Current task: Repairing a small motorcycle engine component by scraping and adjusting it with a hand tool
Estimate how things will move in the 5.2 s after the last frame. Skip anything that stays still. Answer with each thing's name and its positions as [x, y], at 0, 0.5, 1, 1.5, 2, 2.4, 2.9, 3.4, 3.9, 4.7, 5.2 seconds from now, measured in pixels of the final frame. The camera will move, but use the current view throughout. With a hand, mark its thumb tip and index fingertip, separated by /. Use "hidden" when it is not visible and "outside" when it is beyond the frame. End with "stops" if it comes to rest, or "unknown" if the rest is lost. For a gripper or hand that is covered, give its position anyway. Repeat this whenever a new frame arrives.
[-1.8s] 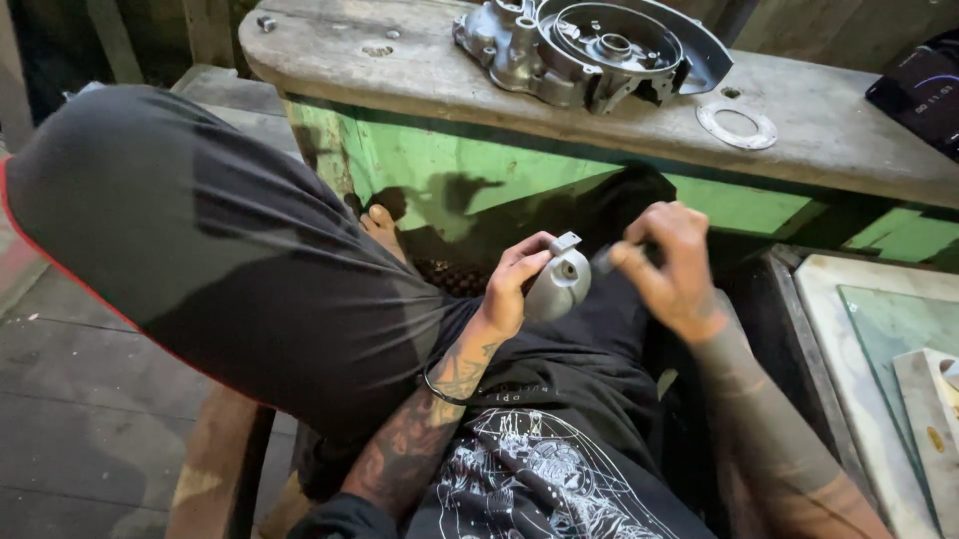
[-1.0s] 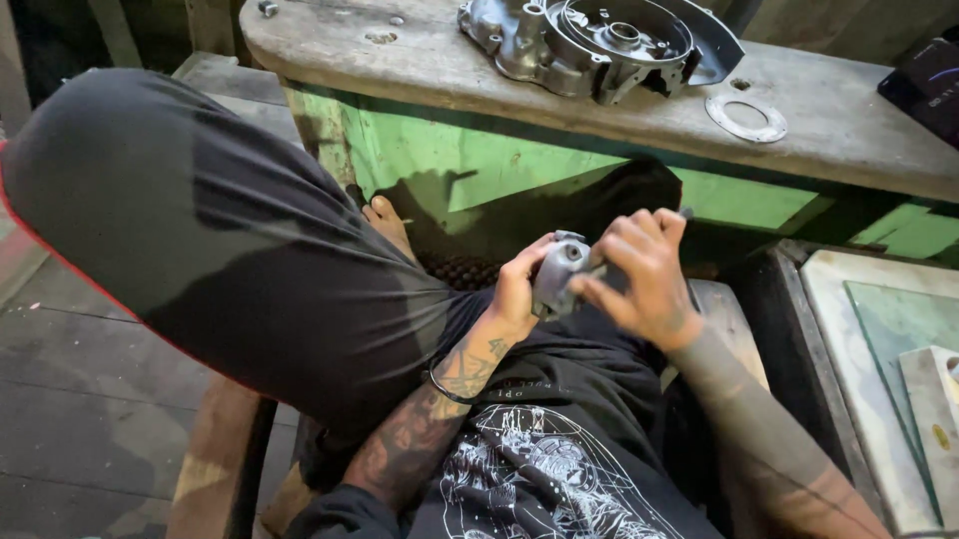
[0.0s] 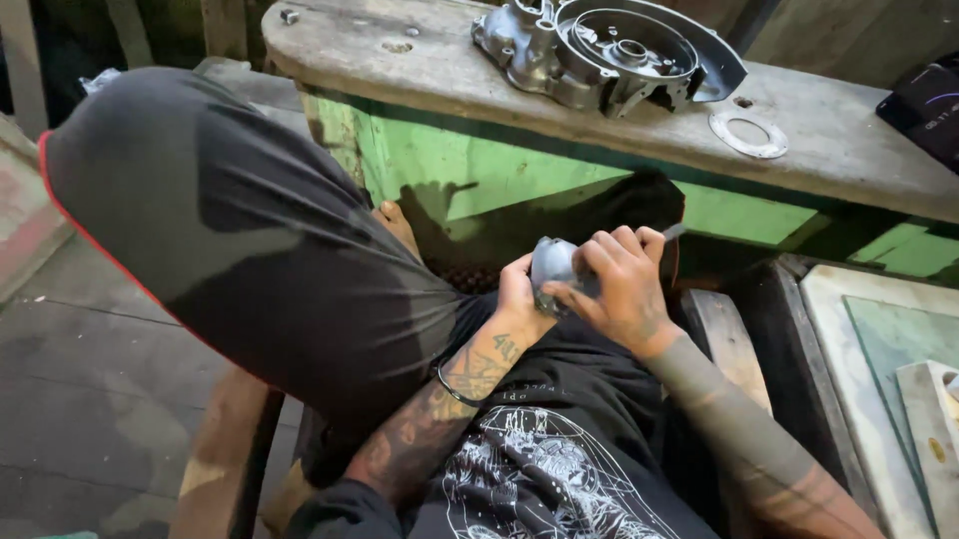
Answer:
small rounded silver engine cover: [553, 274] [529, 266] [530, 263] [538, 269] [550, 259] [569, 264] [566, 274] [573, 288] [592, 310] [597, 311] [602, 312]
thin dark metal scraping tool: [620, 260] [631, 246] [610, 262] [628, 245] [640, 240] [641, 247] [638, 244] [641, 256] [642, 255] [651, 252] [656, 245]
left hand: [552, 248]/[561, 256] [508, 251]/[527, 253] [514, 251]/[527, 256] [519, 251]/[536, 256] [541, 235]/[538, 233] [567, 245]/[563, 241] [557, 249]/[559, 234] [568, 270]/[580, 261] [590, 291]/[607, 286] [593, 303]/[602, 301] [598, 308]/[604, 305]
right hand: [550, 282]/[589, 267] [568, 263]/[605, 249] [553, 285]/[587, 271] [581, 253]/[596, 243] [605, 236]/[620, 243] [607, 238]/[628, 258] [607, 238]/[629, 259] [609, 250]/[632, 270] [611, 262]/[636, 272] [617, 251]/[639, 261] [617, 250]/[638, 263]

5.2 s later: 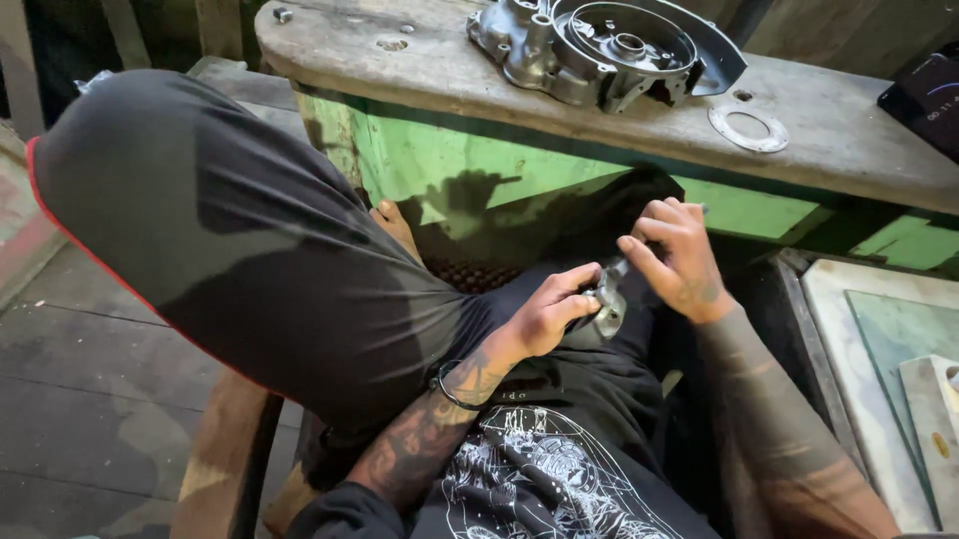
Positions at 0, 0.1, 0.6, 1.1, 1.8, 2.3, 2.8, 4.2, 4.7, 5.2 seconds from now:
small rounded silver engine cover: [602, 307] [602, 310] [597, 308] [591, 302] [585, 301] [569, 280] [570, 270] [556, 270] [554, 270] [549, 276]
thin dark metal scraping tool: [656, 240] [651, 245] [648, 241] [646, 243] [657, 252] [641, 256] [679, 228] [650, 233] [620, 258] [628, 243]
left hand: [599, 304]/[605, 300] [597, 303]/[604, 300] [593, 296]/[602, 294] [582, 288]/[595, 282] [579, 286]/[594, 281] [555, 250]/[572, 234] [554, 236]/[570, 239] [537, 234]/[554, 246] stops
right hand: [617, 245]/[639, 257] [613, 254]/[635, 265] [612, 247]/[635, 256] [606, 257]/[631, 261] [614, 253]/[638, 268] [598, 247]/[626, 260] [631, 218]/[654, 232] [588, 247]/[634, 244] [564, 279]/[614, 260] [565, 268]/[612, 249]

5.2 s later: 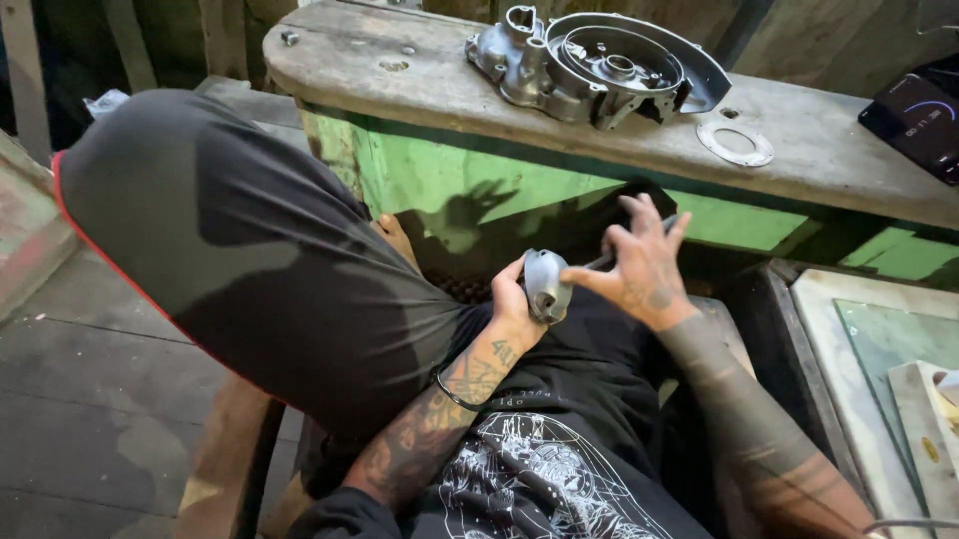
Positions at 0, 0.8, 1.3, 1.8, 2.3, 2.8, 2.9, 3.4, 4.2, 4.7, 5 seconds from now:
small rounded silver engine cover: [545, 286] [543, 278] [534, 273] [537, 273] [541, 274] [550, 271] [551, 275] [547, 278] [564, 287] [573, 295] [578, 311]
thin dark metal scraping tool: [622, 253] [610, 260] [617, 250] [610, 256] [616, 259] [619, 249] [637, 241] [620, 255] [628, 252] stops
left hand: [532, 252]/[547, 262] [518, 245]/[538, 257] [507, 239]/[526, 252] [512, 238]/[530, 251] [509, 240]/[533, 255] [526, 233]/[550, 251] [533, 234]/[549, 250] [530, 236]/[537, 237] [558, 251]/[558, 280] [563, 258]/[580, 266] [568, 261]/[576, 266]
right hand: [561, 278]/[607, 259] [553, 294]/[603, 265] [558, 281]/[604, 259] [548, 284]/[594, 267] [565, 275]/[610, 263] [568, 261]/[611, 256] [584, 250]/[624, 249] [576, 257]/[609, 256] [592, 251]/[617, 258] [591, 256]/[622, 262] [591, 261]/[620, 264]

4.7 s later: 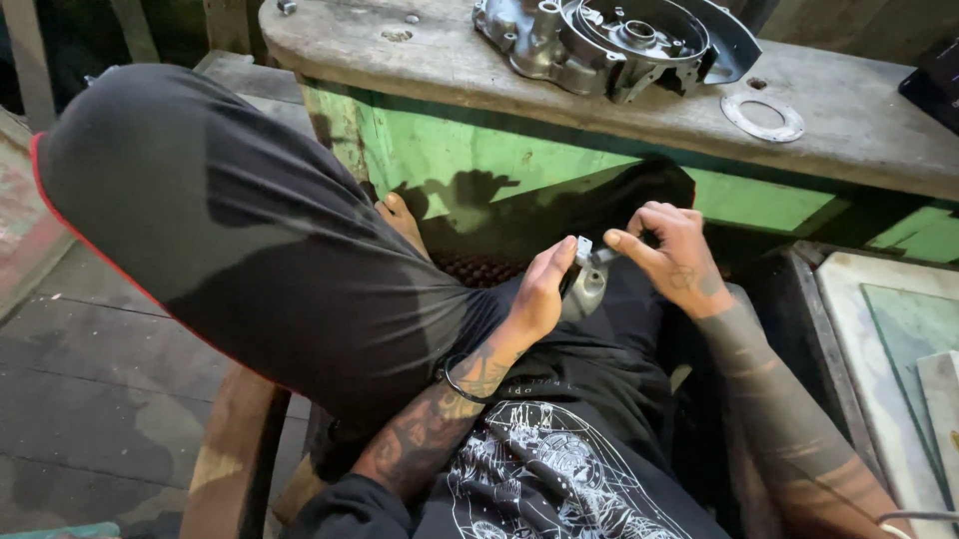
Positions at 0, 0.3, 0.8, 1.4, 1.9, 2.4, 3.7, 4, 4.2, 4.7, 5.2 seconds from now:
small rounded silver engine cover: [584, 281] [589, 297] [593, 299] [590, 287] [593, 290] [591, 291] [577, 291] [569, 287] [568, 284] [568, 282] [563, 274]
left hand: [574, 243]/[591, 251] [580, 246]/[588, 251] [581, 247]/[589, 246] [583, 246]/[600, 246] [579, 251]/[599, 265] [573, 251]/[587, 281] [555, 233]/[590, 258] [547, 232]/[582, 257] [547, 229]/[580, 254] [555, 232]/[577, 254] [547, 228]/[570, 248]
right hand: [604, 241]/[636, 247] [603, 247]/[634, 250] [606, 245]/[631, 253] [613, 234]/[636, 249] [607, 244]/[633, 246] [607, 242]/[637, 242] [597, 252]/[632, 250] [588, 264]/[625, 258] [597, 256]/[633, 251] [583, 271]/[620, 262] [592, 243]/[625, 238]

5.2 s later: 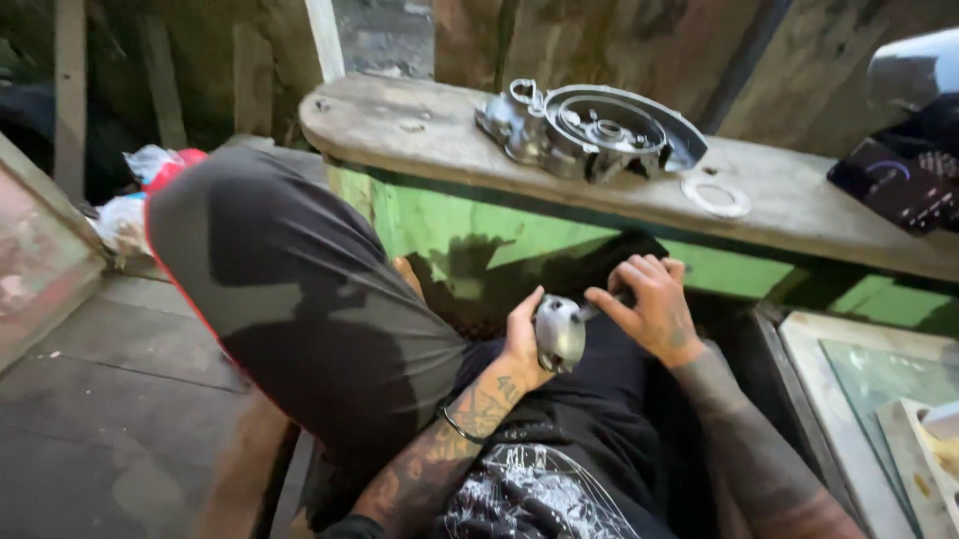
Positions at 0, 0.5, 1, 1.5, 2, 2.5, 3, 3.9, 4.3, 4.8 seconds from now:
thin dark metal scraping tool: [629, 290] [615, 308] [624, 292] [618, 311] [624, 301] [632, 304] [623, 304] [612, 308] [609, 311] [623, 301]
left hand: [544, 291]/[565, 309] [548, 291]/[566, 311] [548, 291]/[563, 310] [548, 287]/[565, 306] [544, 286]/[558, 308] [540, 293]/[555, 313] [519, 289]/[537, 306] [531, 283]/[552, 295] [559, 289]/[570, 307] [557, 278]/[551, 280]
right hand: [583, 301]/[612, 298] [566, 318]/[595, 316] [579, 303]/[611, 305] [573, 317]/[610, 316] [572, 307]/[610, 312] [575, 305]/[614, 314] [567, 311]/[606, 316] [567, 307]/[601, 318] [567, 307]/[599, 320] [587, 290]/[618, 306]

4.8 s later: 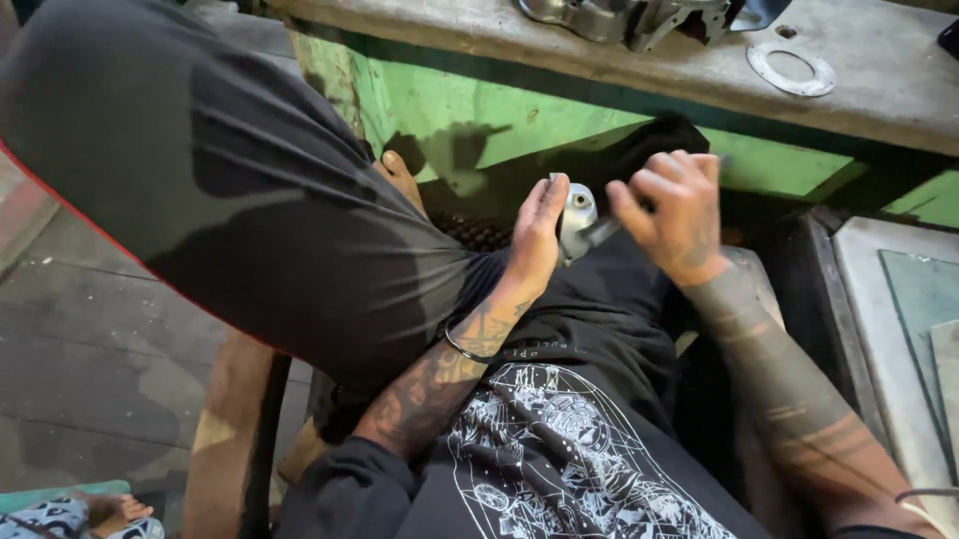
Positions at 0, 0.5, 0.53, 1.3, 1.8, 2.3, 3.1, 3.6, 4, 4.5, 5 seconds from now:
small rounded silver engine cover: [575, 222] [591, 236] [594, 238] [607, 268] [605, 271] [605, 269] [613, 277] stops
thin dark metal scraping tool: [650, 202] [673, 200] [672, 203] [683, 198] [677, 197] [702, 191] [667, 212] [680, 207] [667, 212] [689, 203] [670, 215]
left hand: [571, 174]/[562, 173] [592, 201]/[588, 223] [595, 204]/[590, 226] [602, 219]/[621, 238] [609, 220]/[629, 228] [601, 236]/[617, 218] [611, 235]/[631, 253] stops
right hand: [608, 189]/[643, 208] [629, 180]/[662, 205] [624, 183]/[659, 209] [628, 193]/[666, 211] [622, 197]/[662, 215] [652, 178]/[686, 202] [623, 202]/[661, 223] [631, 197]/[670, 220] [621, 207]/[660, 227] [638, 192]/[674, 216] [617, 212]/[657, 234]

